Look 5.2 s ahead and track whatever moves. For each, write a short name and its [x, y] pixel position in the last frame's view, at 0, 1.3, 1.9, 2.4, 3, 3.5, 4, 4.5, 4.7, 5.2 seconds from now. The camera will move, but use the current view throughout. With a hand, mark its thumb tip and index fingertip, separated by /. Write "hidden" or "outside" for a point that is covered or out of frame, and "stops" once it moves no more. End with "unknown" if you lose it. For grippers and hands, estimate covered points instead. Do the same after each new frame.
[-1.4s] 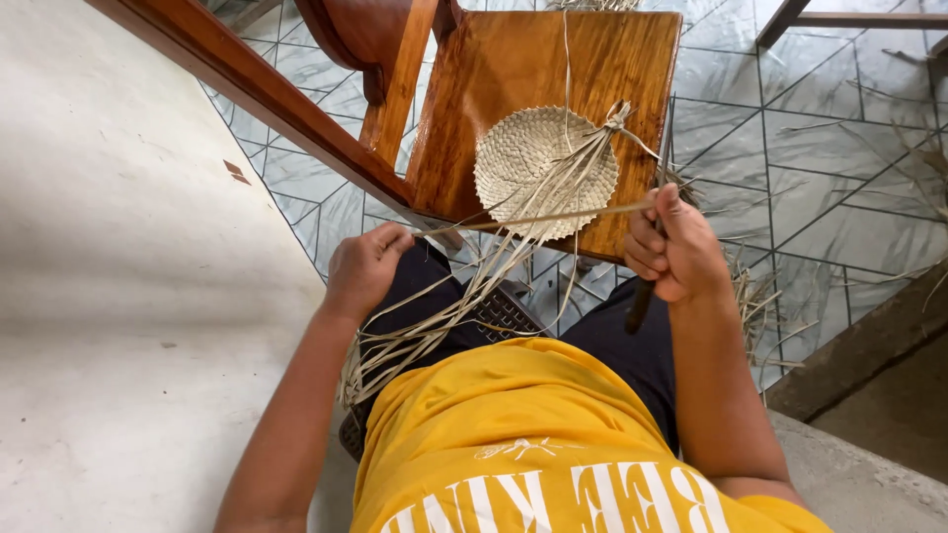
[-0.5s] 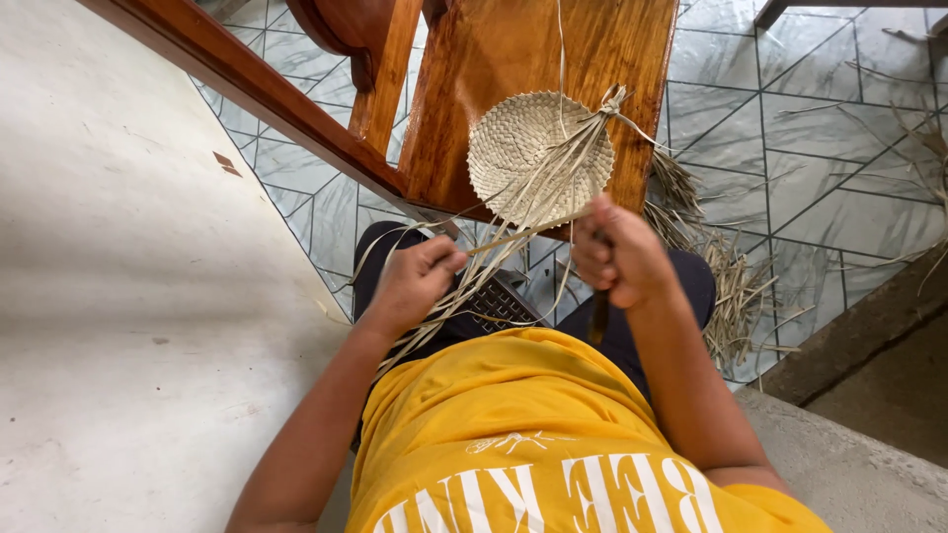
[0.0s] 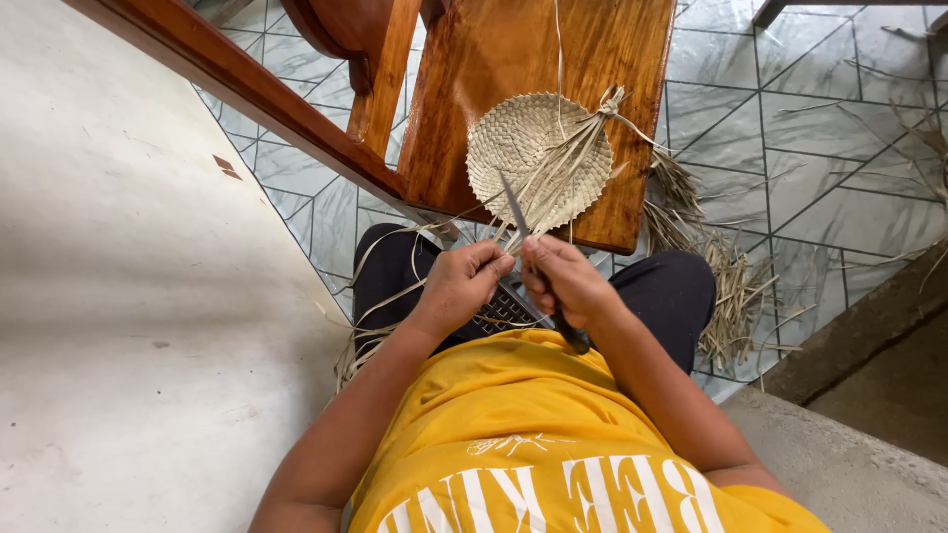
knife with dark curved handle: [533, 264] [531, 253] [652, 217] [543, 250] [646, 218] [539, 258] [719, 198] [561, 244] [661, 221] [552, 249]
long dried palm leaf strip: [517, 249] [515, 258] [500, 198] [527, 241] [546, 216] [528, 246] [429, 168] [548, 253] [572, 238] [534, 239]
left hand: [508, 254]/[507, 275] [511, 263]/[515, 284] [443, 226]/[440, 234] [510, 249]/[514, 244] [446, 238]/[448, 236] [508, 250]/[512, 246] [412, 212]/[419, 224] [545, 259]/[543, 278] [503, 267]/[502, 279] [525, 252]/[526, 267]
right hand: [533, 233]/[528, 260] [529, 243]/[532, 269] [658, 177]/[647, 206] [541, 227]/[536, 254] [679, 171]/[657, 201] [541, 233]/[535, 258] [736, 155]/[709, 187] [563, 221]/[559, 248] [683, 170]/[672, 201] [555, 225]/[554, 253]

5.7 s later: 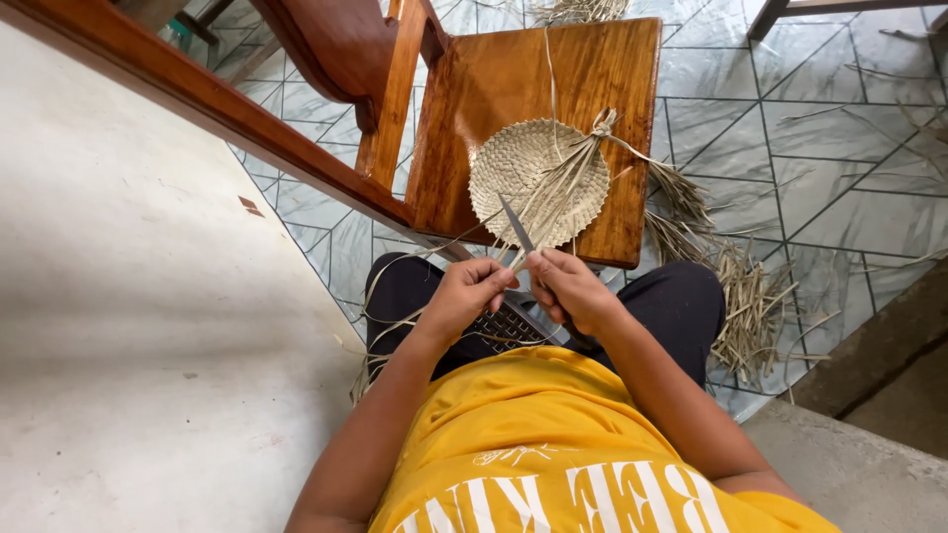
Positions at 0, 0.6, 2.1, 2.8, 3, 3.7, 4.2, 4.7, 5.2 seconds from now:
knife with dark curved handle: [539, 271] [668, 221] [695, 240] [587, 245] [568, 248] [576, 279] [675, 235] [561, 264] [785, 225]
long dried palm leaf strip: [518, 261] [530, 221] [393, 212] [512, 270] [543, 264] [517, 260] [383, 232] [535, 268] [458, 229]
left hand: [512, 270]/[517, 286] [405, 249]/[398, 262] [358, 264]/[367, 261] [495, 279]/[503, 277] [516, 273]/[532, 280] [484, 271]/[485, 277] [380, 250]/[387, 258] [522, 278]/[525, 288] [295, 271]/[302, 277]
right hand: [536, 249]/[538, 274] [687, 180]/[664, 212] [682, 205]/[683, 242] [584, 219]/[578, 244] [566, 232]/[566, 258] [561, 244]/[564, 264] [670, 197]/[668, 224] [553, 254]/[563, 273] [811, 169]/[805, 182]

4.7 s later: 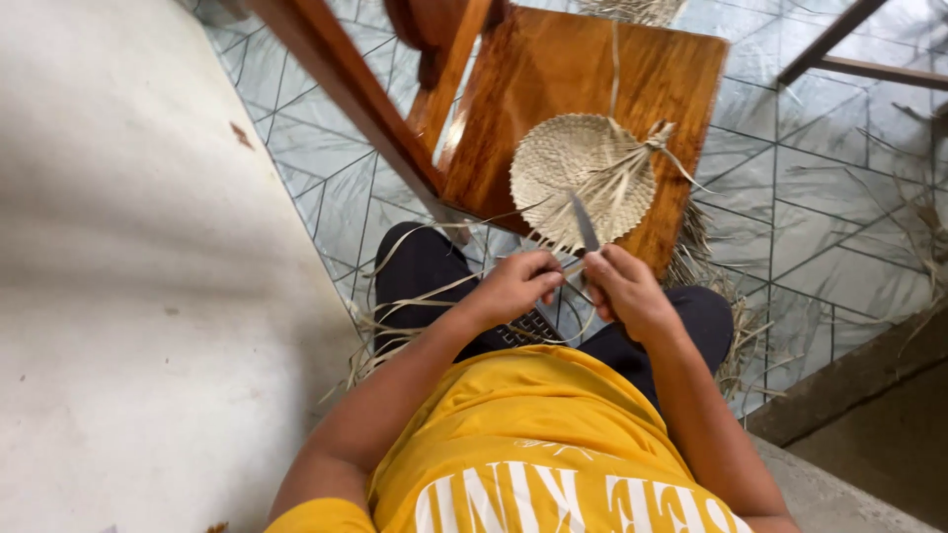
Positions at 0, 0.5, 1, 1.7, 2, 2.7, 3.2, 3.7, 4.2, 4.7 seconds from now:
knife with dark curved handle: [597, 266] [804, 269] [587, 261] [727, 242] [610, 253] [595, 325] [675, 247] [585, 275] [638, 255] [665, 248]
long dried palm leaf strip: [572, 266] [503, 211] [516, 198] [514, 217] [504, 248] [492, 263] [428, 235] [493, 228] [561, 249] [628, 227]
left hand: [558, 274]/[558, 285] [318, 220]/[323, 228] [462, 242]/[460, 243] [313, 218]/[311, 220] [509, 274]/[538, 278] [383, 139]/[394, 137] [303, 175]/[304, 173] [418, 183]/[433, 180] [492, 202]/[499, 199] [357, 166]/[381, 164]
right hand: [592, 256]/[597, 277] [843, 222]/[833, 232] [589, 256]/[588, 267] [745, 203]/[717, 232] [618, 232]/[606, 259] [579, 345]/[594, 343] [643, 263]/[659, 260] [557, 261]/[532, 256] [635, 223]/[611, 226] [648, 223]/[628, 231]

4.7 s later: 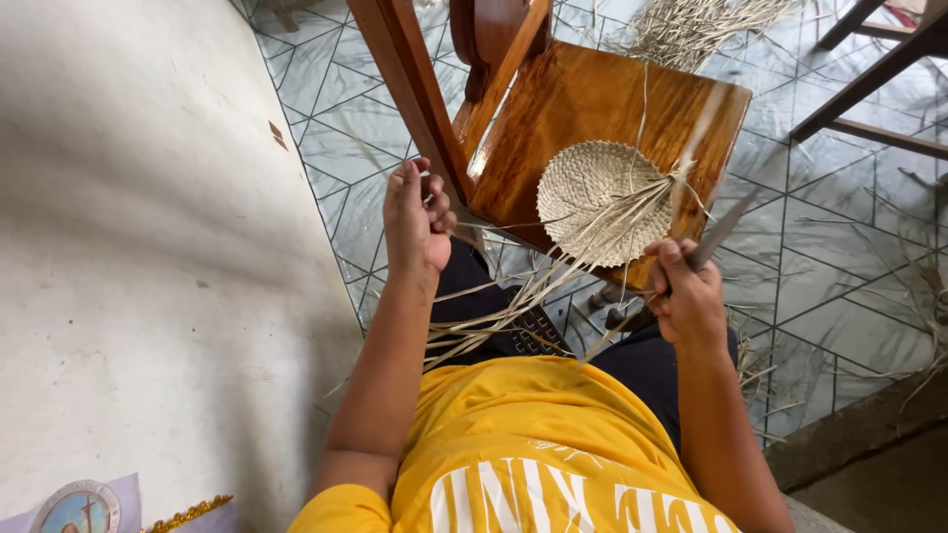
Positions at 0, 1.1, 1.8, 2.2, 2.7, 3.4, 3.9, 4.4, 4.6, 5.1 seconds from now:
knife with dark curved handle: [686, 266] [655, 285] [653, 284] [647, 288] [651, 293] [641, 295] [639, 296] [644, 294] stops
long dried palm leaf strip: [652, 244] [537, 228] [505, 234] [492, 238] [495, 261] [528, 261] [529, 264] [533, 271] [529, 264] [545, 250]
left hand: [409, 162]/[430, 163] [401, 132]/[409, 125] [342, 147]/[351, 158] [317, 169]/[326, 193] [351, 187]/[355, 219] [461, 231]/[462, 215] [572, 275]/[575, 275] [608, 336]/[604, 334] [625, 307]/[626, 314] [519, 222]/[529, 224]
right hand: [671, 242]/[651, 249] [636, 280]/[629, 284] [637, 277]/[634, 283] [628, 286]/[623, 288] [632, 282]/[621, 283] [622, 282]/[617, 292] [618, 281]/[612, 296] [633, 269]/[623, 276] [631, 271]/[631, 287] [627, 290]/[623, 299]

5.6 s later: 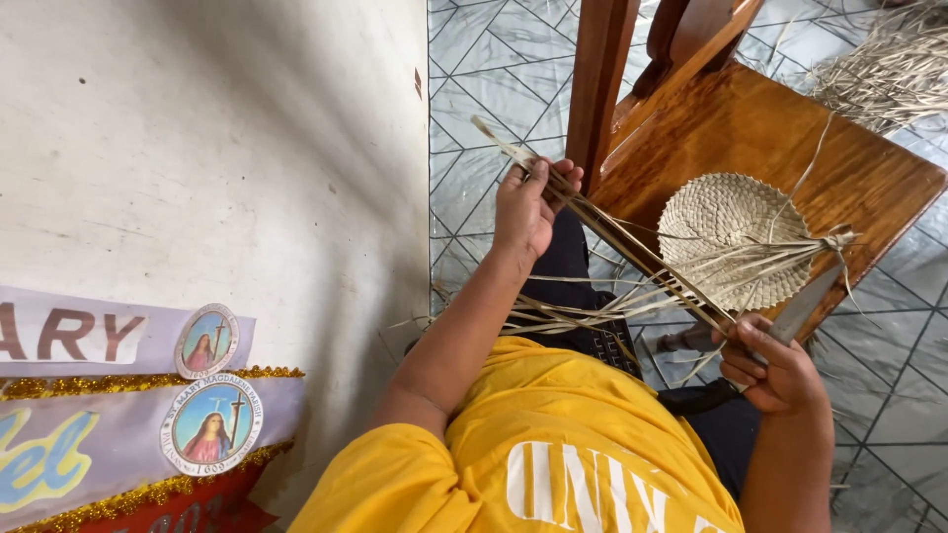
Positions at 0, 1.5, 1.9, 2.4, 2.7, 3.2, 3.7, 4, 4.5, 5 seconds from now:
knife with dark curved handle: [767, 343] [762, 355] [761, 351] [758, 351] [764, 353] [769, 357] [810, 365] [795, 358] [786, 356] [801, 354]
long dried palm leaf strip: [630, 249] [618, 289] [629, 288] [618, 277] [618, 279] [632, 268] [617, 283] [619, 280] [619, 276] [620, 271]
left hand: [545, 165]/[550, 166] [520, 262]/[524, 253] [533, 278]/[538, 276] [499, 259]/[500, 262] [512, 240]/[524, 233] [496, 224]/[533, 219] [485, 241]/[484, 249] [488, 248]/[487, 245] [497, 245]/[498, 247] [497, 234]/[504, 230]
right hand: [743, 329]/[740, 335] [752, 322]/[748, 339] [753, 320]/[742, 333] [749, 327]/[739, 340] [748, 329]/[747, 349] [760, 328]/[761, 350] [804, 329]/[803, 349] [781, 331]/[784, 351] [775, 327]/[770, 341] [782, 325]/[771, 314]

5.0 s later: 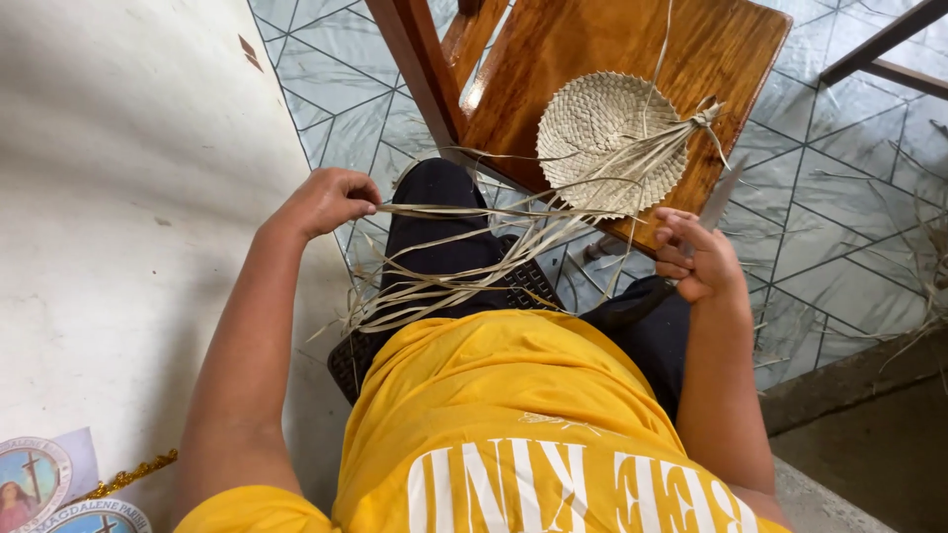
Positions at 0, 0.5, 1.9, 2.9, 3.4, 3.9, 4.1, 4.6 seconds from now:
knife with dark curved handle: [693, 240] [598, 194] [728, 222] [789, 140] [657, 195] [632, 201] [724, 169] [788, 202]
long dried palm leaf strip: [511, 212] [537, 200] [547, 198] [516, 185] [523, 144] [533, 180] [573, 212] [518, 173]
left hand: [374, 212]/[380, 204] [527, 199]/[537, 188] [555, 144]/[583, 153] [515, 106]/[538, 123] [345, 0]/[366, 13] [564, 193]/[570, 174] [551, 210]/[547, 220] [531, 176]/[521, 186]
right hand: [671, 217]/[660, 209] [548, 210]/[547, 185] [631, 198]/[672, 163] [728, 143]/[738, 120] [602, 218]/[605, 208] [587, 208]/[586, 207] [723, 155]/[668, 152] [851, 159]/[723, 177]

